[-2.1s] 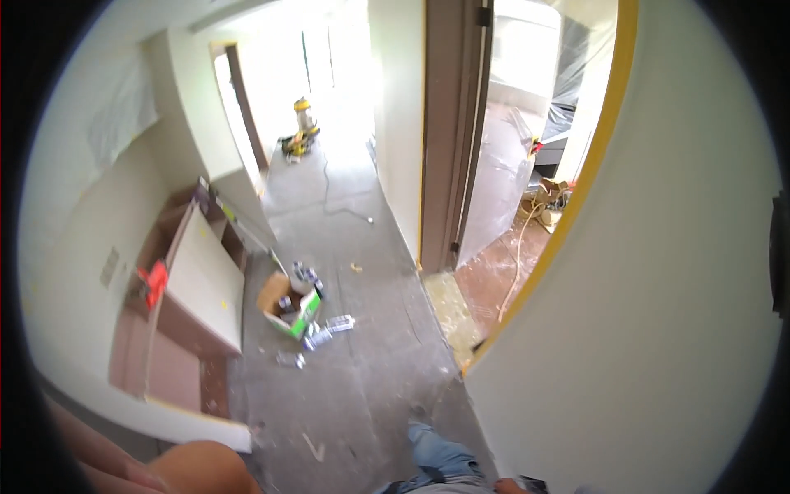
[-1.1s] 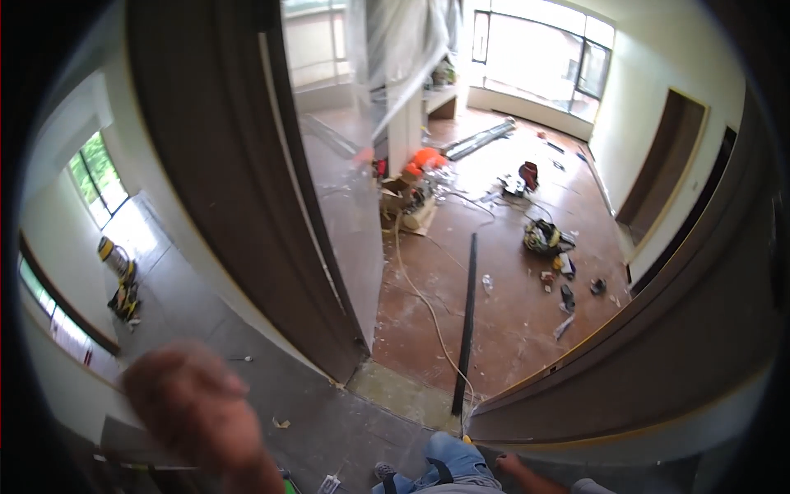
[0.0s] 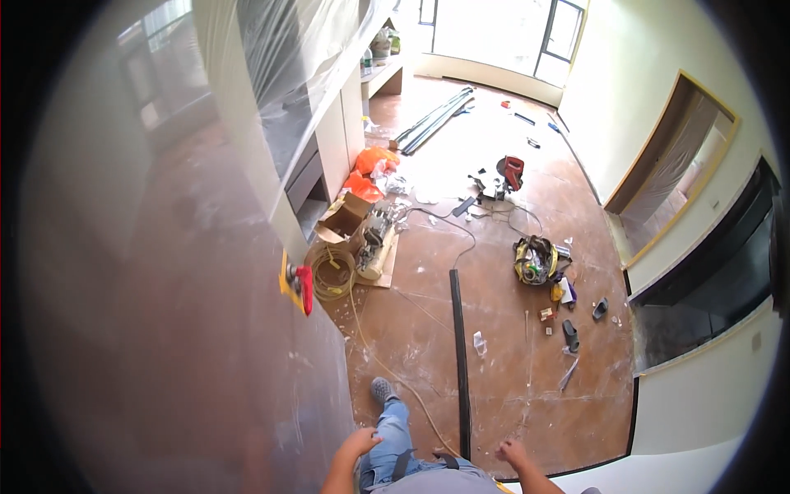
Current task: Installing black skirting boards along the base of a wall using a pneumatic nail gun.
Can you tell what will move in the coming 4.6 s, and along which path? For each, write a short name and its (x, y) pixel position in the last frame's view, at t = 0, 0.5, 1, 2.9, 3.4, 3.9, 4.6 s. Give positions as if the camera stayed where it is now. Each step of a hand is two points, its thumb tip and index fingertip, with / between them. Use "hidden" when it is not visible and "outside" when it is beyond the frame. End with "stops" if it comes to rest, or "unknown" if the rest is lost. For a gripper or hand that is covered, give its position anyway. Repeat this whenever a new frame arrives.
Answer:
coiled beige air hose: (331, 272) (331, 272) (331, 272) (361, 230) (373, 279) (401, 383) outside
left hand: (379, 438)/(373, 431) (380, 292)/(377, 292) (343, 316)/(342, 322) (365, 235)/(362, 237) (405, 277)/(403, 279) (418, 349)/(403, 351) outside
right hand: (494, 444)/(492, 446) (467, 393)/(463, 398) (402, 311)/(414, 316) (430, 275)/(430, 279) (391, 269)/(398, 263) (399, 340)/(407, 335) outside

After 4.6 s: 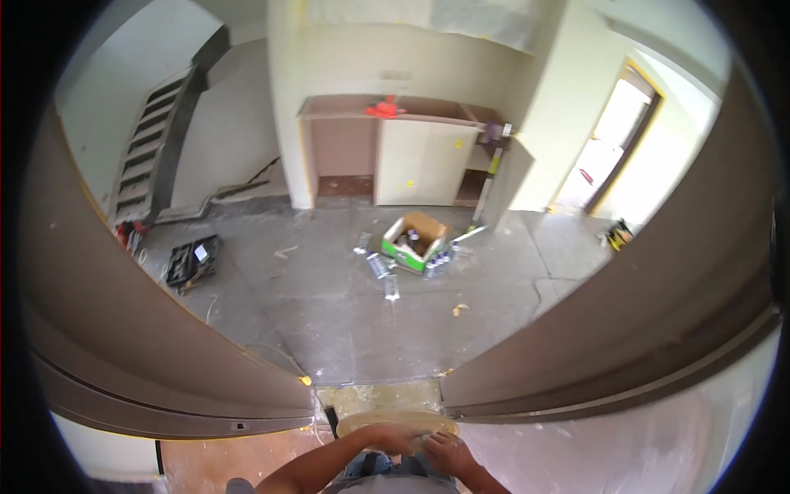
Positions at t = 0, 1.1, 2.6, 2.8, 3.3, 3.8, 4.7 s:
coiled beige air hose: (397, 427) (262, 250) (94, 246) (89, 248) (76, 237) (70, 233) (70, 217)
left hand: (412, 455)/(421, 447) (273, 244)/(274, 252) (75, 222)/(77, 223) (72, 233)/(74, 232) (61, 223)/(63, 224) (57, 215)/(58, 216) (65, 208)/(65, 210)
right hand: (428, 450)/(428, 446) (282, 258)/(283, 261) (124, 255)/(125, 259) (123, 249)/(124, 254) (109, 251)/(110, 255) (101, 251)/(103, 254) (88, 223)/(90, 225)

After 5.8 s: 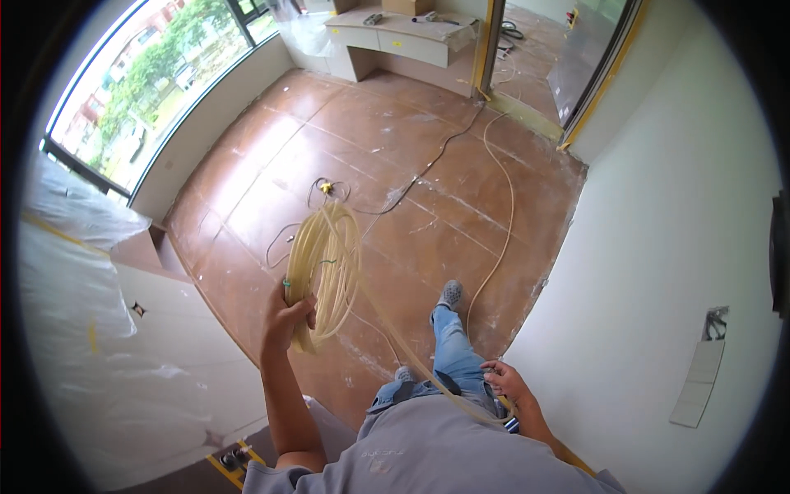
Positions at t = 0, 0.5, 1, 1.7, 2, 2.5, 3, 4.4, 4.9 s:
coiled beige air hose: (323, 274) (439, 178) (497, 105) (526, 55) (530, 41) (531, 25) (515, 13) (489, 6) outside
left hand: (310, 297)/(306, 283) (423, 171)/(417, 168) (496, 93)/(496, 99) (524, 50)/(522, 54) (536, 30)/(533, 31) (540, 12)/(538, 14) (521, 1)/(522, 3) outside outside
right hand: (484, 375)/(481, 367) (505, 215)/(502, 215) (520, 139)/(517, 142) (561, 75)/(558, 77) (565, 73)/(564, 76) (566, 56)/(565, 59) (550, 35)/(549, 37) (540, 11)/(541, 11) outside

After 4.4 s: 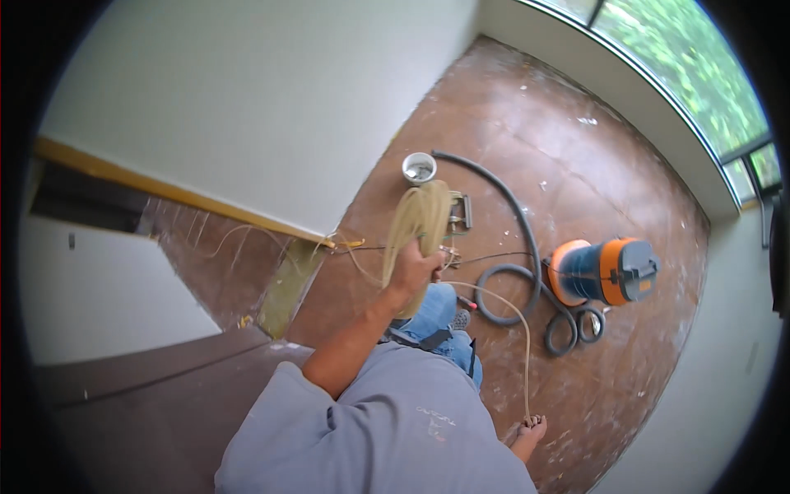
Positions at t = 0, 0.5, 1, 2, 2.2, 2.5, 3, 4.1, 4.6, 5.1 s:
coiled beige air hose: (417, 237) (457, 220) (469, 137) (526, 95) (541, 91) (543, 89) (500, 132) (475, 128) (480, 128) (480, 109)
left hand: (440, 252)/(436, 249) (470, 235)/(464, 233) (475, 126)/(471, 130) (555, 93)/(544, 95) (566, 86)/(546, 89) (547, 129)/(540, 134) (472, 221)/(466, 226) (453, 224)/(448, 227) stops
right hand: (544, 413)/(540, 416) (581, 331)/(580, 333) (642, 251)/(638, 250) (539, 87)/(529, 85) (540, 85)/(533, 83) (556, 79)/(549, 76) (517, 139)/(514, 133) (490, 150)/(482, 141) (484, 151)/(481, 140) (486, 114)/(483, 110)

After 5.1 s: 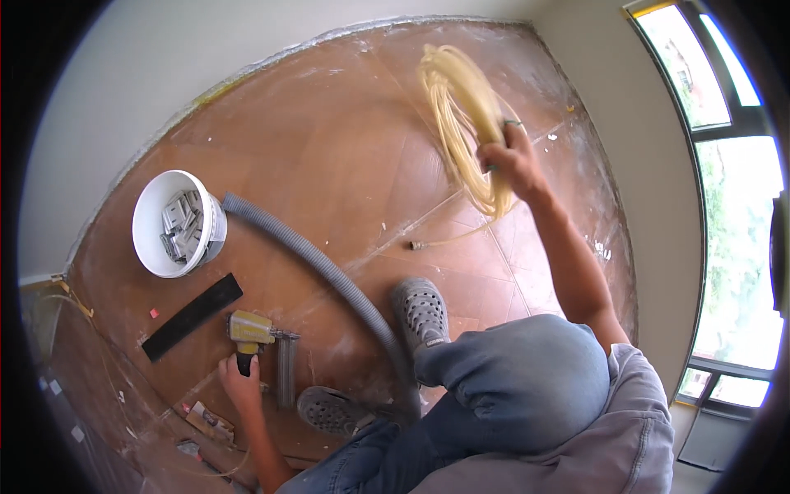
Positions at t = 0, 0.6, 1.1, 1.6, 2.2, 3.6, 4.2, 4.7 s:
coiled beige air hose: (467, 130) (372, 160) (430, 170) (444, 164) (438, 180) stops
yellow pneumatic nail gun: (259, 346) (257, 345) (261, 350) (263, 348) (255, 344) (307, 264) (317, 257) (319, 247)
long beige air supply hose: (185, 467) (185, 467) (185, 467) (185, 467) (185, 467) (185, 467) (169, 374) (167, 384)
left hand: (255, 363)/(238, 355) (256, 361)/(237, 348) (258, 363)/(240, 351) (258, 361)/(242, 353) (266, 365)/(270, 346) (346, 329)/(339, 314) (333, 322)/(341, 320) (336, 341)/(347, 344)
right hand: (483, 154)/(479, 138) (358, 219)/(350, 205) (485, 214)/(471, 206) (358, 138)/(370, 119) (380, 291)/(367, 288) (308, 289)/(327, 262) (310, 254)/(315, 272) (316, 236)/(317, 245)

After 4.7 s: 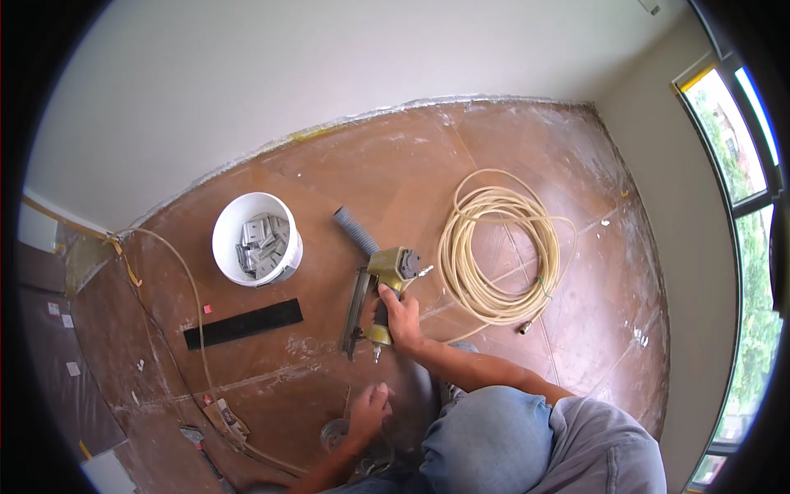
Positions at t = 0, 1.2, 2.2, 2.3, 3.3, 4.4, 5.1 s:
coiled beige air hose: (499, 256) (474, 275) (492, 261) (493, 261) (490, 256) (484, 254) (490, 258)
yellow pneumatic nail gun: (383, 296) (395, 271) stops
long beige air supply hose: (207, 370) (197, 399) (213, 371) (213, 370) (206, 392) (166, 365) (166, 365)
left hand: (377, 382)/(385, 387) (343, 378)/(329, 363) (387, 432)/(377, 422) (389, 434)/(379, 423) (274, 405)/(268, 397) (308, 368)/(307, 356) (430, 274)/(420, 275)
right hand: (382, 286)/(381, 294) (386, 354)/(377, 344) (403, 417)/(403, 408) (404, 419)/(405, 409) (433, 372)/(429, 362) (551, 332)/(543, 320) (527, 338)/(528, 325)

